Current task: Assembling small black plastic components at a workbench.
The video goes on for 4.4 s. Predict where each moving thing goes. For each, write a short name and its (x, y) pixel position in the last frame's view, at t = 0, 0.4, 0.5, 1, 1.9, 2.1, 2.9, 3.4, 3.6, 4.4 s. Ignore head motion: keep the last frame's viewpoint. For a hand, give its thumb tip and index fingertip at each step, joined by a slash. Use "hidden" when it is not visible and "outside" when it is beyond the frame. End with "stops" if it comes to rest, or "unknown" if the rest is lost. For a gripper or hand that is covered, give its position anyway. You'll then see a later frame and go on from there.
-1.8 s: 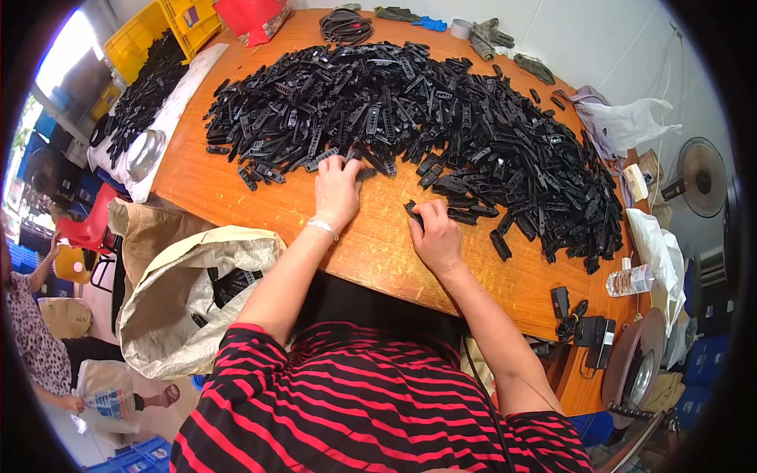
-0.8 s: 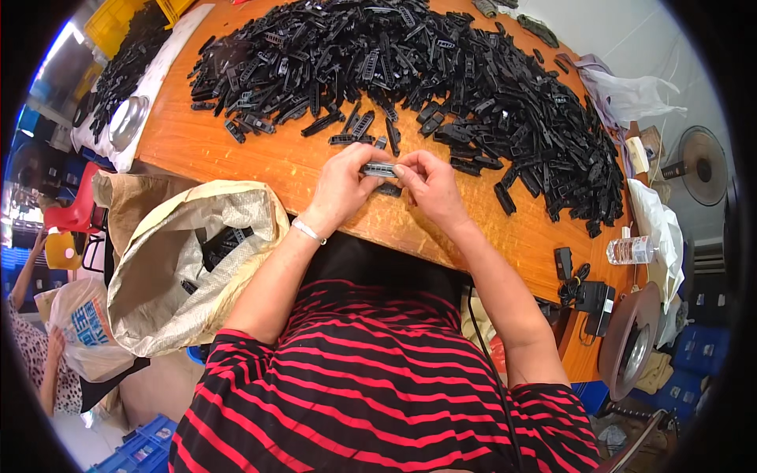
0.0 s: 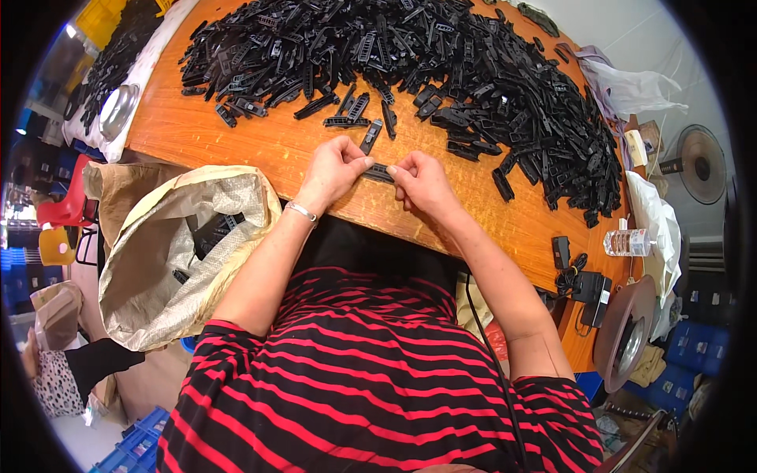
black slotted plastic insert: (371, 136) (371, 136) (371, 136) (371, 136) (386, 164) (390, 168) (391, 177) (352, 196) (222, 226) hidden
black plastic housing: (503, 184) (503, 184) (503, 184) (501, 182) (395, 177) (394, 177) (390, 183) (351, 201) (222, 231) hidden
black plastic housing: (462, 151) (462, 151) (462, 151) (462, 151) (462, 151) (462, 151) (462, 151) (462, 151) (462, 151) (402, 175)
left hand: (370, 160)/(358, 161) (369, 163)/(354, 162) (367, 165)/(353, 164) (182, 241)/(176, 241) (387, 153)/(387, 154) (388, 147)/(388, 154) (383, 168)/(373, 166) (329, 185)/(321, 184) (203, 225)/(196, 225) (377, 122)/(383, 114)
right hand: (390, 165)/(398, 171) (387, 172)/(402, 176) (386, 174)/(401, 176) (491, 187)/(504, 178) (406, 165)/(408, 150) (410, 166)/(413, 166) (402, 172)/(411, 174) (407, 185)/(416, 187) (456, 163)/(462, 162) (407, 180)/(411, 174)

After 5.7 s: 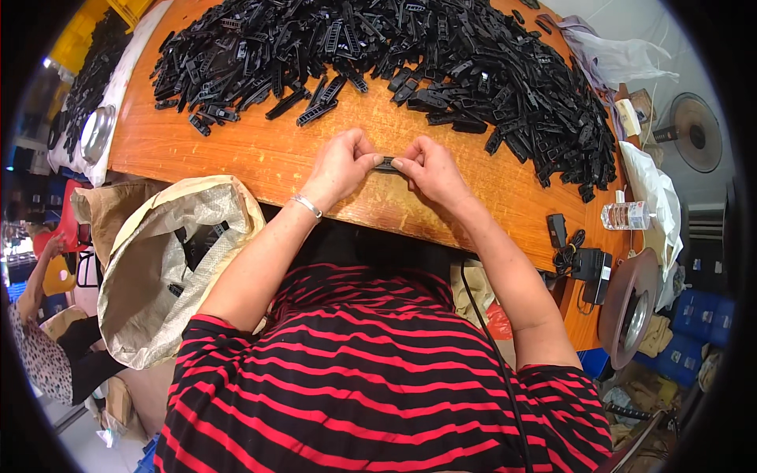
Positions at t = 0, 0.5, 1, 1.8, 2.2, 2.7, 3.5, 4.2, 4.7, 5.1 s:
black slotted plastic insert: (386, 162) (387, 166) (225, 227) hidden hidden hidden hidden hidden hidden hidden
black plastic housing: (386, 168) (388, 175) (227, 234) hidden hidden hidden hidden hidden hidden hidden
black slotted plastic insert: (316, 114) (316, 114) (316, 114) (322, 114) (346, 135) (383, 146) (379, 163) (375, 172) (198, 241) hidden
black plastic housing: (470, 127) (470, 127) (467, 128) (369, 165) (374, 165) (379, 165) (379, 170) (374, 177) (201, 246) hidden
left hand: (376, 157)/(362, 157) (375, 162)/(365, 152) (223, 240)/(221, 224) (319, 125)/(307, 113) (349, 144)/(349, 144) (364, 139)/(358, 131) (368, 155)/(355, 156) (362, 164)/(349, 164) (191, 248)/(184, 244) (261, 165)/(254, 160)
right hand: (396, 158)/(409, 160) (394, 164)/(405, 164) (465, 132)/(471, 121) (374, 172)/(378, 165) (355, 157)/(356, 139) (400, 135)/(396, 140) (389, 158)/(398, 163) (384, 171)/(396, 171) (432, 121)/(439, 109) (419, 106)/(426, 94)

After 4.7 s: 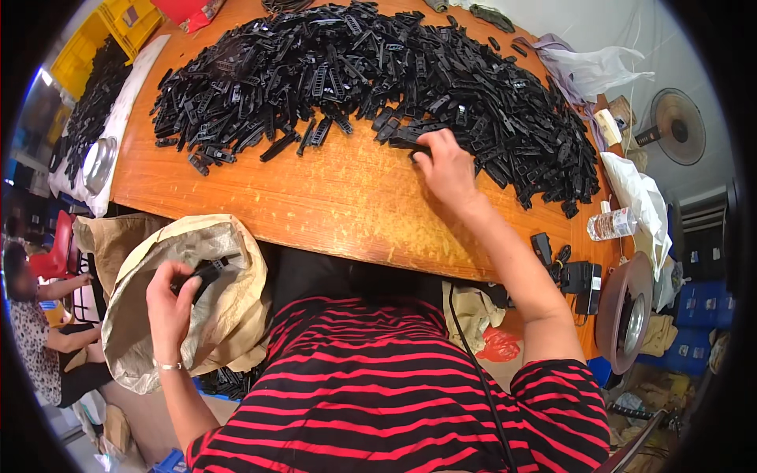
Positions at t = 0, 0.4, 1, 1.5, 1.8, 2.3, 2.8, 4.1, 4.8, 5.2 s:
black slotted plastic insert: (319, 131) (319, 131) (324, 132) (350, 176) (361, 198) (357, 202) (353, 198) hidden hidden hidden
black plastic housing: hidden (400, 136) (350, 206) (360, 205) (360, 205) (358, 208) (352, 202) hidden hidden hidden
black slotted plastic insert: hidden hidden hidden hidden hidden hidden hidden (322, 141) (359, 176) (363, 184)
black plastic housing: hidden hidden (426, 153) (426, 153) (426, 153) (426, 153) (426, 153) (350, 185) (357, 188) (360, 191)
left hand: (194, 279)/(188, 275) (259, 202)/(252, 198) (314, 145)/(311, 137) (340, 184)/(336, 175) (347, 193)/(343, 188) (347, 192)/(338, 192) (339, 191)/(329, 192) (320, 151)/(312, 140) (349, 159)/(342, 155) (357, 170)/(350, 170)
right hand: (415, 155)/(421, 143) (403, 142)/(409, 130) (360, 198)/(365, 196) (370, 160)/(369, 162) (374, 190)/(378, 194) (366, 201)/(376, 202) (364, 198)/(379, 197) (352, 200)/(362, 192) (368, 172)/(369, 179) (369, 182)/(377, 188)

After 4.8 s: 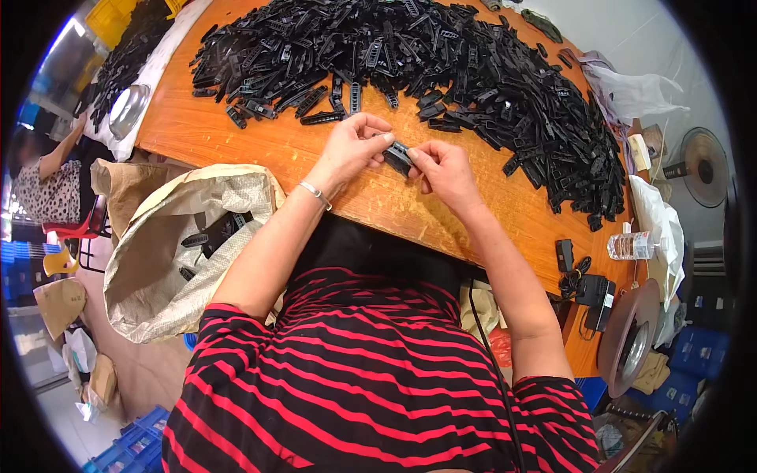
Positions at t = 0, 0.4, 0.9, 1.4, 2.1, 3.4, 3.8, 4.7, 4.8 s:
black slotted plastic insert: (400, 151) (400, 161) (400, 165) (402, 162) (387, 184) hidden hidden hidden hidden
black plastic housing: (396, 163) (397, 167) (397, 169) (400, 167) (385, 188) hidden hidden hidden hidden
black slotted plastic insert: hidden hidden hidden hidden hidden (363, 143) (383, 158) (381, 170) (380, 172)
black plastic housing: (444, 125) (444, 125) (444, 125) (444, 125) (444, 125) (444, 125) (444, 125) (380, 175) (379, 176)
left hand: (393, 133)/(386, 128) (397, 146)/(389, 146) (395, 152)/(381, 149) (395, 147)/(380, 144) (376, 169)/(378, 170) (351, 145)/(343, 134) (374, 148)/(366, 148) (372, 158)/(360, 156) (370, 159)/(358, 158)
right hand: (410, 149)/(409, 156) (407, 159)/(414, 167) (407, 164)/(417, 170) (406, 162)/(419, 168) (399, 178)/(404, 181) (376, 149)/(379, 135) (394, 151)/(395, 156) (386, 169)/(399, 173) (387, 169)/(402, 166)

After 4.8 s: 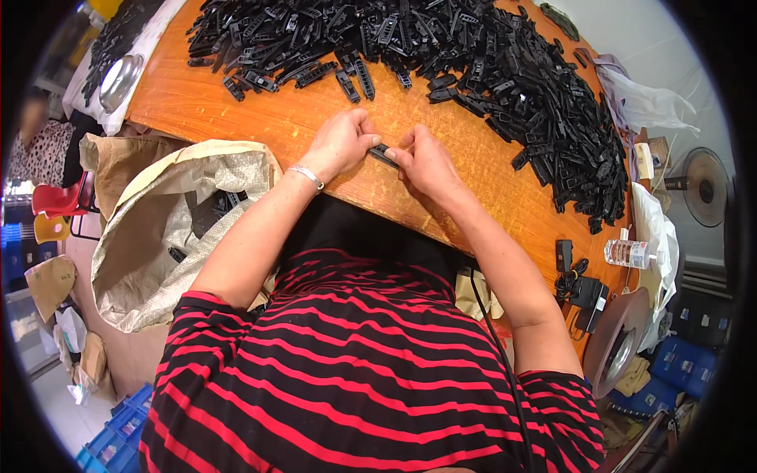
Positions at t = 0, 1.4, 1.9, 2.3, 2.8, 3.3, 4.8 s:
black slotted plastic insert: (348, 86) (348, 106) (358, 120) stops
black plastic housing: (441, 96) (421, 118) (393, 134) stops
left hand: (374, 139)/(361, 137) (335, 99)/(339, 91) (348, 123)/(345, 112) (350, 118)/(345, 106) (349, 118)/(345, 106) (348, 118)/(345, 106) (350, 125)/(346, 113)
right hand: (391, 151)/(407, 149) (423, 122)/(425, 110) (404, 127)/(401, 125) stops

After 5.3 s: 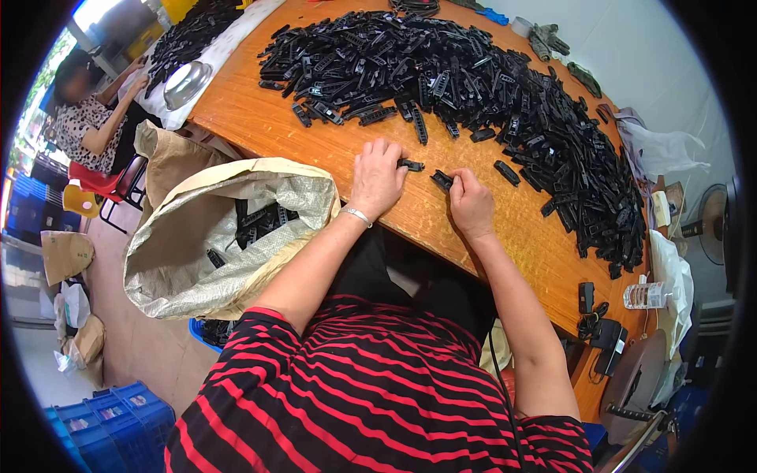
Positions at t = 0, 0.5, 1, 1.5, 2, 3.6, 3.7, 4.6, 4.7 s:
black slotted plastic insert: (410, 164) (411, 164) (410, 165) (410, 165) (408, 166) (437, 177) (436, 177) (437, 192) (436, 192)
black plastic housing: (442, 181) (442, 181) (442, 180) (444, 179) (442, 180) (434, 191) stops
left hand: (402, 168)/(402, 156) (403, 168)/(402, 156) (402, 168)/(401, 157) (402, 168)/(402, 157) (401, 168)/(400, 156) (435, 164)/(433, 166) (436, 163)/(431, 166) (428, 180)/(419, 178) (428, 182)/(419, 178)
right hand: (457, 175)/(453, 174) (458, 175)/(453, 174) (457, 175)/(453, 174) (457, 174)/(455, 174) (456, 174)/(457, 173) (448, 184)/(451, 171) (449, 183)/(451, 181) (446, 192)/(454, 197) (446, 192)/(455, 198)

